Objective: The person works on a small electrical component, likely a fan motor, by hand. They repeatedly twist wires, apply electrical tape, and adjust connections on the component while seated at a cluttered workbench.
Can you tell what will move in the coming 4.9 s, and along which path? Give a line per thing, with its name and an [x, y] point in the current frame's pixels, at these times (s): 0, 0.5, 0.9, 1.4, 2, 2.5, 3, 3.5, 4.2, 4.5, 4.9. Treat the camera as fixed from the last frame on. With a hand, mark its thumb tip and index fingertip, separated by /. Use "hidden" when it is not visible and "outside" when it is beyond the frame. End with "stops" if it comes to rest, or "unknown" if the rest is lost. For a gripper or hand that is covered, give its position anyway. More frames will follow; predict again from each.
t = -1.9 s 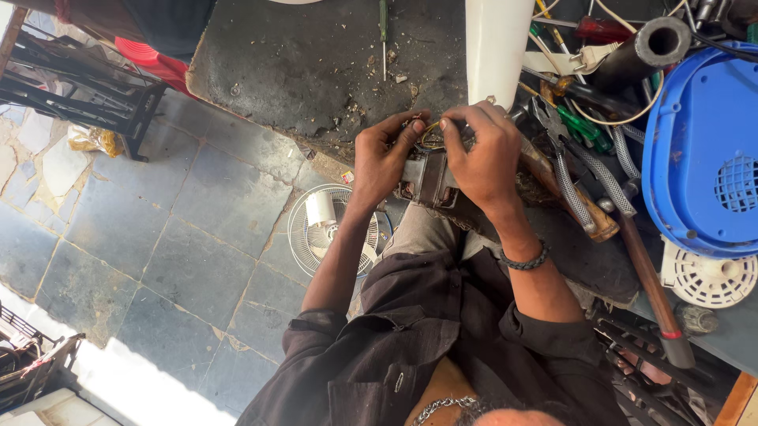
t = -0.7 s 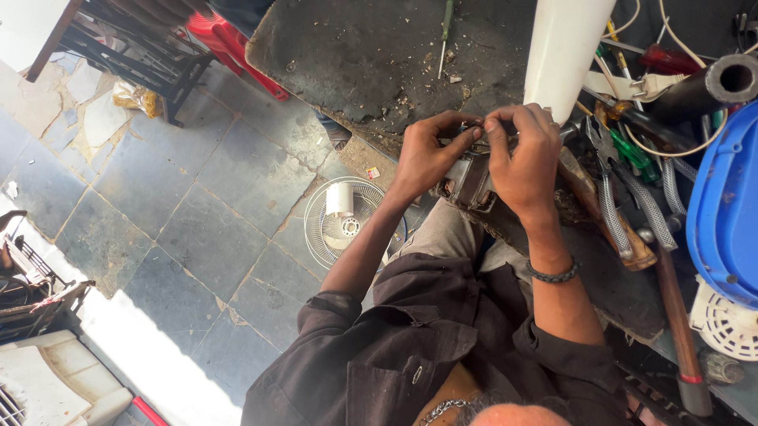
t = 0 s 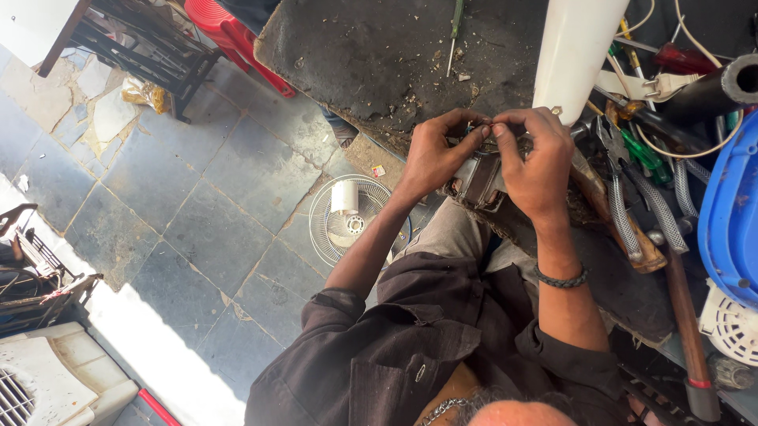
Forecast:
right hand: [496, 123]/[499, 121] [501, 128]/[508, 116] [505, 129]/[506, 124] [501, 130]/[505, 123] [501, 125]/[509, 120] [504, 124]/[508, 123] [505, 121]/[508, 123] [641, 141]/[573, 178] [559, 42]/[538, 53] [575, 151]/[555, 128] [655, 182]/[660, 174]

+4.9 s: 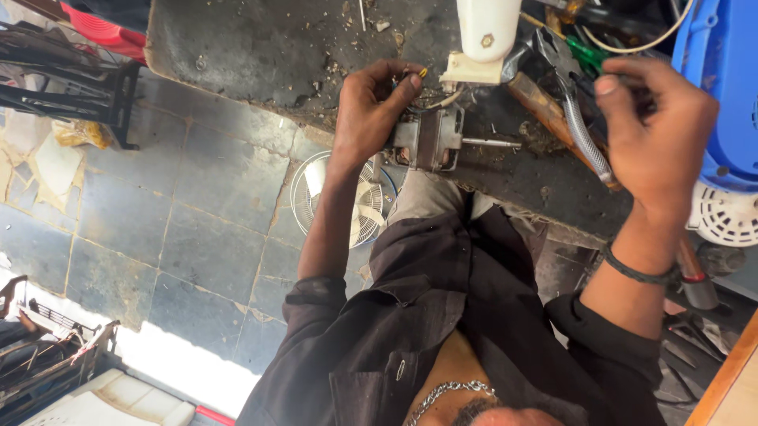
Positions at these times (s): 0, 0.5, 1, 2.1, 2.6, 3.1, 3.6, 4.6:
blue plastic fan base: [727, 77] [727, 77] outside hidden hidden outside outside [716, 86]
bunch of thin colored motor wires: [417, 82] [412, 76] [409, 74] [410, 72] [411, 72] [408, 73] [405, 73] [403, 92]
left hand: [416, 81]/[417, 71] [412, 72]/[410, 66] [409, 72]/[408, 70] [412, 71]/[411, 71] [412, 71]/[412, 73] [408, 71]/[406, 69] [405, 73]/[403, 70] [384, 105]/[395, 83]
right hand: [603, 79]/[607, 68] [606, 86]/[610, 74] [657, 149]/[689, 125] unknown

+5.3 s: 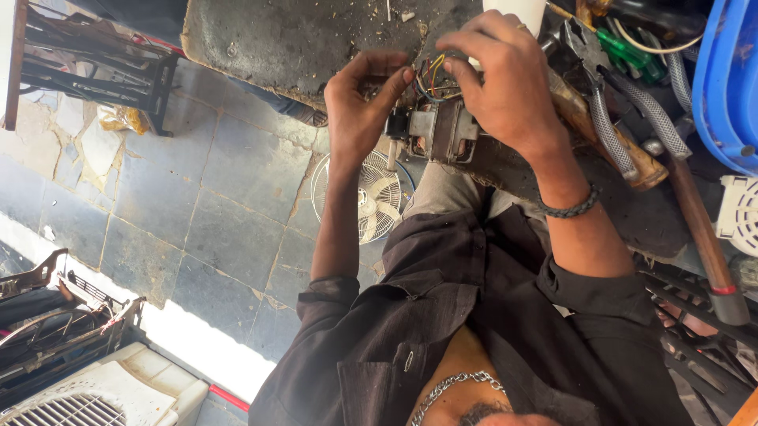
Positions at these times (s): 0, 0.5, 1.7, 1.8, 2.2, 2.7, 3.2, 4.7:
left hand: [410, 72]/[403, 56] [411, 71]/[405, 66] [420, 62]/[423, 50] [418, 64]/[425, 49] [416, 63]/[416, 51] [422, 65]/[426, 51] [422, 65]/[425, 52] [417, 67]/[417, 53]
right hand: [451, 62]/[447, 44] [473, 58]/[469, 61] [435, 53]/[436, 47] [435, 55]/[438, 48] [440, 51]/[446, 48] [431, 54]/[436, 46] [434, 58]/[435, 48] [447, 42]/[448, 31]

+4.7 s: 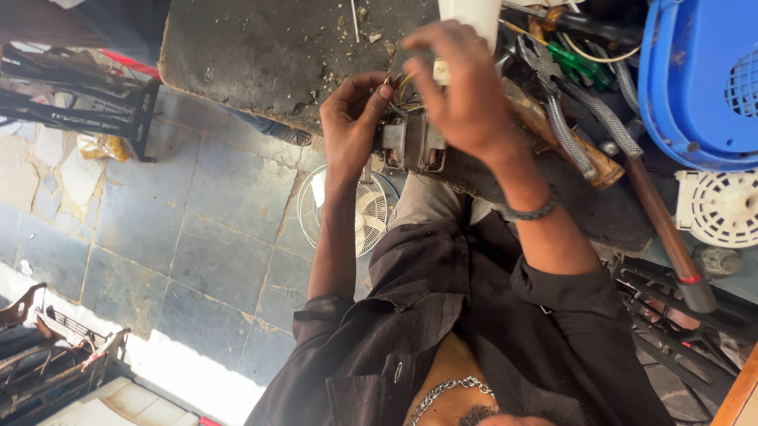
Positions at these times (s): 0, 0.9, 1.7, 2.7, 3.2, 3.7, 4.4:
left hand: [389, 88]/[388, 74] [408, 87]/[408, 75] [406, 87]/[403, 76] [397, 90]/[394, 81] [402, 90]/[399, 76] [402, 92]/[399, 82] [396, 88]/[393, 80]
right hand: [413, 65]/[414, 56] [430, 77]/[427, 74] [409, 76]/[414, 67] [406, 82]/[402, 70] [404, 84]/[406, 78] [403, 86]/[406, 79] [407, 81]/[396, 66]

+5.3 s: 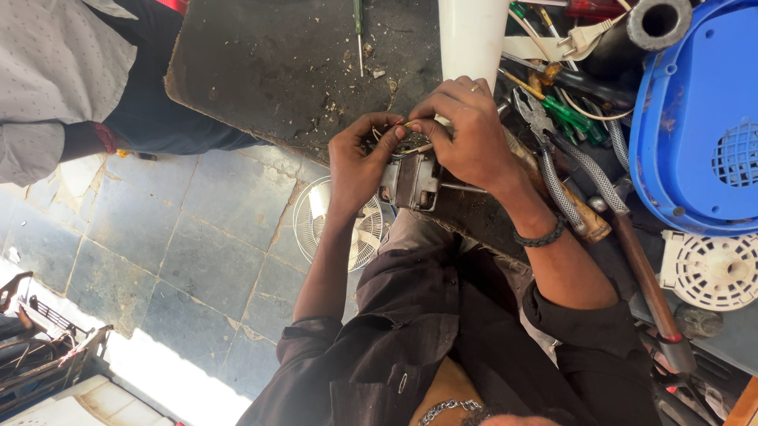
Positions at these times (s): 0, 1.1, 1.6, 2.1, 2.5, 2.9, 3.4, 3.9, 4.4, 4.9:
bunch of thin colored motor wires: [406, 133] [402, 141] [393, 144] [391, 144] [396, 140] [397, 135] [396, 137] stops
left hand: [403, 131]/[399, 121] [398, 139]/[388, 111] [385, 141]/[367, 80] [385, 148]/[374, 88] [382, 136]/[364, 106] [372, 131]/[366, 115] [368, 128]/[364, 114] [387, 128]/[388, 117] [384, 126]/[385, 118] [387, 131]/[384, 127]
right hand: [412, 124]/[416, 119] [408, 120]/[408, 116] [392, 133]/[390, 123] [393, 131]/[395, 125] [393, 119]/[396, 111] [420, 103]/[415, 97] [425, 115]/[418, 110] [426, 123]/[422, 125] [411, 128]/[408, 117] [411, 127]/[411, 127]

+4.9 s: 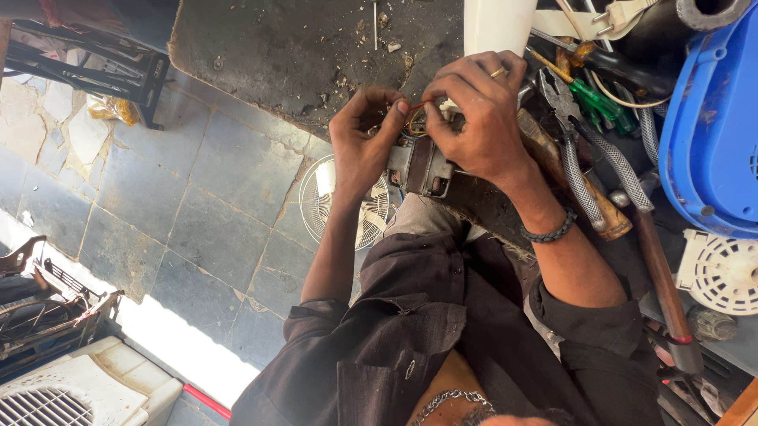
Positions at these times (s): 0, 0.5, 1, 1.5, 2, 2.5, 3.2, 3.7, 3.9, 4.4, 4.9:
left hand: [404, 106]/[401, 102] [396, 99]/[401, 98] [403, 106]/[395, 112] [411, 110]/[402, 79] [420, 111]/[419, 99] [417, 110]/[417, 98] stops
right hand: [430, 103]/[430, 102] [424, 102]/[429, 94] [427, 102]/[428, 93] [433, 100]/[427, 89] [437, 95]/[435, 96] [426, 97]/[430, 94] [428, 96]/[430, 96] [425, 96]/[429, 95] [424, 97]/[431, 97] [422, 83]/[427, 24] [418, 99]/[418, 92]

